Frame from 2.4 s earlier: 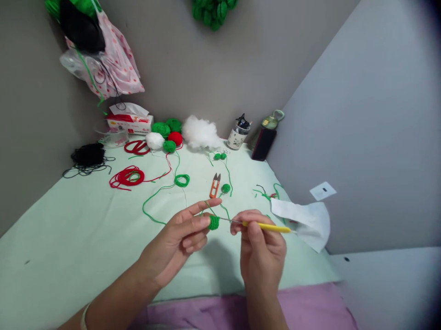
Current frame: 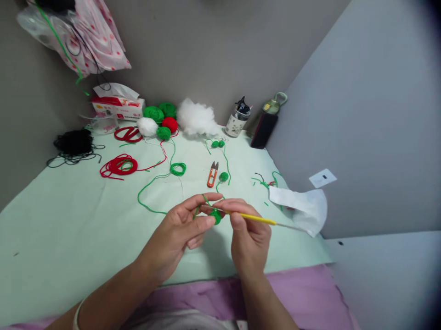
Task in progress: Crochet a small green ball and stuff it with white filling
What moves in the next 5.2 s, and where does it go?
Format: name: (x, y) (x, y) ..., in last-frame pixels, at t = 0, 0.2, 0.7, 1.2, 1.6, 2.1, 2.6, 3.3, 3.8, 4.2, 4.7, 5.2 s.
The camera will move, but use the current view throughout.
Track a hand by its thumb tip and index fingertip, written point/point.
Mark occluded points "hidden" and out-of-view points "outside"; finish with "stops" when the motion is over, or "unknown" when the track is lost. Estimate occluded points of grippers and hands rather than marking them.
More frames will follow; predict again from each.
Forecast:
yellow-handled crochet hook: (256, 219) (237, 249) (256, 210) (256, 237) (261, 215) (263, 218) (256, 205) (255, 205) (230, 275) (259, 220) (266, 227) (250, 213)
small green crochet piece: (215, 216) (215, 215) (214, 213) (204, 212) (207, 211) (207, 209) (209, 218) (212, 218) (205, 206) (205, 211) (198, 208) (208, 217)
left hand: (218, 213)/(219, 194) (217, 208)/(217, 192) (218, 211)/(218, 193) (211, 213)/(210, 192) (211, 208)/(213, 192) (210, 207)/(214, 195) (211, 211)/(218, 195) (213, 216)/(215, 197) (209, 209)/(204, 185) (208, 213)/(210, 191) (204, 205)/(207, 192) (211, 214)/(215, 197)
right hand: (234, 210)/(225, 210) (221, 220)/(214, 211) (236, 205)/(226, 205) (227, 223)/(217, 214) (239, 210)/(229, 211) (237, 212)/(230, 209) (243, 201)/(234, 205) (241, 204)/(230, 209) (214, 231)/(203, 224) (232, 214)/(220, 216) (234, 217)/(224, 214) (230, 208)/(219, 209)

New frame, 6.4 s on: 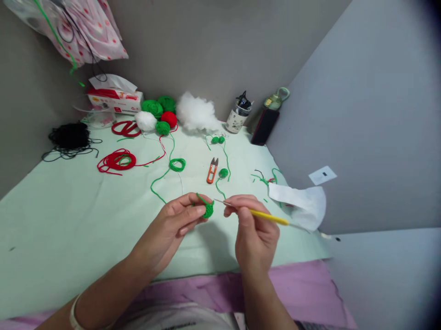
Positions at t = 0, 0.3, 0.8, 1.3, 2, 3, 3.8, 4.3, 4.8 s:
yellow-handled crochet hook: (266, 216) (276, 222) (269, 220) (257, 220) (264, 215) (263, 227) (263, 214) (265, 213) (264, 227)
small green crochet piece: (207, 210) (205, 208) (206, 209) (213, 218) (208, 214) (207, 207) (208, 211) (210, 208) (207, 206)
left hand: (208, 205)/(211, 204) (206, 204)/(210, 202) (207, 205)/(211, 204) (215, 212)/(214, 186) (212, 213)/(211, 188) (212, 203)/(215, 193) (210, 211)/(213, 192) (212, 206)/(213, 185) (211, 202)/(216, 192)
right hand: (241, 207)/(231, 207) (247, 210)/(236, 208) (240, 210)/(230, 209) (231, 213)/(220, 213) (241, 212)/(227, 211) (231, 214)/(222, 208) (238, 209)/(225, 209) (241, 208)/(230, 208) (232, 213)/(225, 208)

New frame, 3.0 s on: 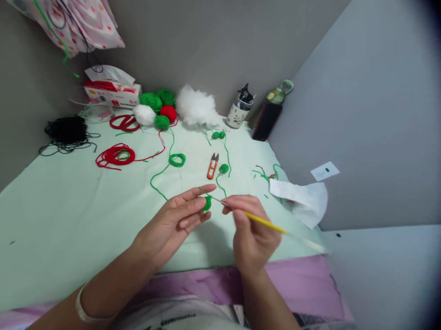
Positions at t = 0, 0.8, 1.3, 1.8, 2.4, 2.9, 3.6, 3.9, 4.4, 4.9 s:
yellow-handled crochet hook: (264, 222) (264, 210) (266, 208) (266, 223) (260, 201) (267, 218) (264, 208) (255, 200) (230, 252) (257, 216)
left hand: (211, 198)/(215, 188) (210, 206)/(212, 187) (212, 201)/(213, 180) (210, 197)/(215, 186) (212, 204)/(213, 188) (212, 199)/(215, 185) (211, 200)/(212, 185) (214, 205)/(216, 189) (214, 207)/(212, 185) (219, 205)/(218, 187)
right hand: (231, 209)/(222, 203) (238, 204)/(225, 204) (241, 203)/(230, 203) (232, 209)/(225, 203) (241, 199)/(229, 201) (235, 208)/(224, 204) (237, 203)/(229, 203) (237, 198)/(225, 200) (217, 218)/(206, 209) (225, 208)/(217, 205)

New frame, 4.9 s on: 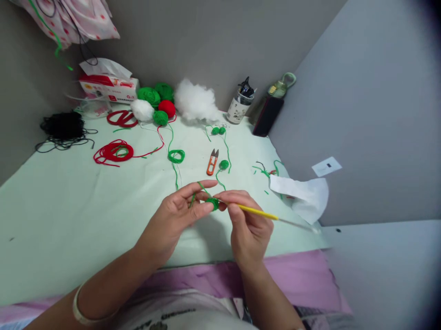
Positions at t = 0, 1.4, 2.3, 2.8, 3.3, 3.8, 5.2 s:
yellow-handled crochet hook: (256, 212) (245, 237) (260, 199) (269, 207) (270, 215) (263, 198) (249, 192)
left hand: (218, 201)/(217, 183) (212, 196)/(215, 182) (217, 205)/(210, 173) (216, 208)/(205, 171) (214, 201)/(210, 176) (217, 203)/(214, 182) (220, 204)/(218, 185)
right hand: (224, 204)/(215, 201) (225, 210)/(213, 203) (242, 195)/(230, 196) (244, 205)/(231, 202) (245, 207)/(233, 204) (245, 197)/(234, 201) (236, 190)/(227, 195)

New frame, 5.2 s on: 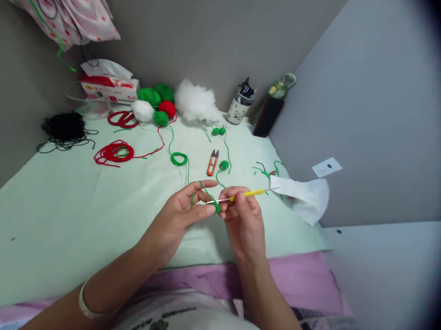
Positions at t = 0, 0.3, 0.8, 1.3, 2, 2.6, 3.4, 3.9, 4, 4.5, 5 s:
yellow-handled crochet hook: (249, 193) (266, 195) (274, 199) (261, 221) (267, 206) (277, 208) (264, 200) (248, 260) (238, 263) (271, 213) (264, 202)
small green crochet piece: (216, 207) (242, 217) (256, 225) (222, 260) (228, 224) (236, 212) (211, 204) (207, 199) (208, 201) (212, 206) (215, 204)
coil of green yarn: (179, 159) (179, 159) (92, 183) (122, 191) stops
left hand: (220, 205)/(219, 185) (187, 187)/(194, 173) (60, 135)/(70, 117) (144, 151)/(192, 218) (193, 155)/(227, 170) (240, 208)/(242, 186) (212, 203)/(214, 186) (202, 202)/(213, 189) (206, 205)/(213, 188) (213, 199)/(215, 180) (220, 203)/(217, 173)
right hand: (237, 191)/(227, 196) (261, 197)/(252, 206) (268, 201)/(257, 212) (248, 225)/(227, 236) (252, 202)/(236, 208) (256, 201)/(246, 203) (248, 195)/(235, 201) (221, 221)/(211, 214) (218, 217)/(207, 211) (252, 206)/(240, 208) (245, 196)/(234, 199)

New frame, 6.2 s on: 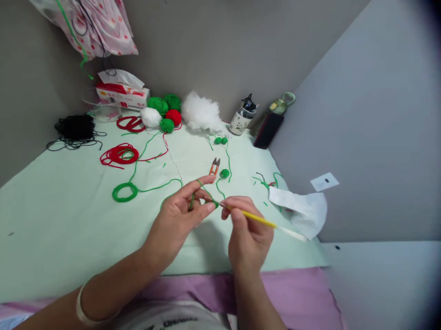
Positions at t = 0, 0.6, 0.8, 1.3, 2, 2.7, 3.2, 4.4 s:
yellow-handled crochet hook: (256, 218) (254, 217) (260, 210) (270, 231) (268, 265) (268, 223) (271, 227) (273, 227)
small green crochet piece: (214, 204) (220, 214) (216, 212) (210, 212) (213, 212) (216, 218) (206, 205) (208, 210)
left hand: (218, 201)/(216, 179) (222, 210)/(225, 189) (220, 210)/(223, 191) (213, 214)/(218, 191) (213, 213)/(219, 193) (220, 214)/(220, 189) (215, 204)/(219, 192) (213, 212)/(217, 196)
right hand: (232, 209)/(224, 204) (237, 208)/(231, 207) (241, 204)/(234, 204) (241, 220)/(231, 215) (237, 236)/(227, 227) (245, 216)/(233, 217) (237, 215)/(230, 210) (245, 220)/(233, 216)

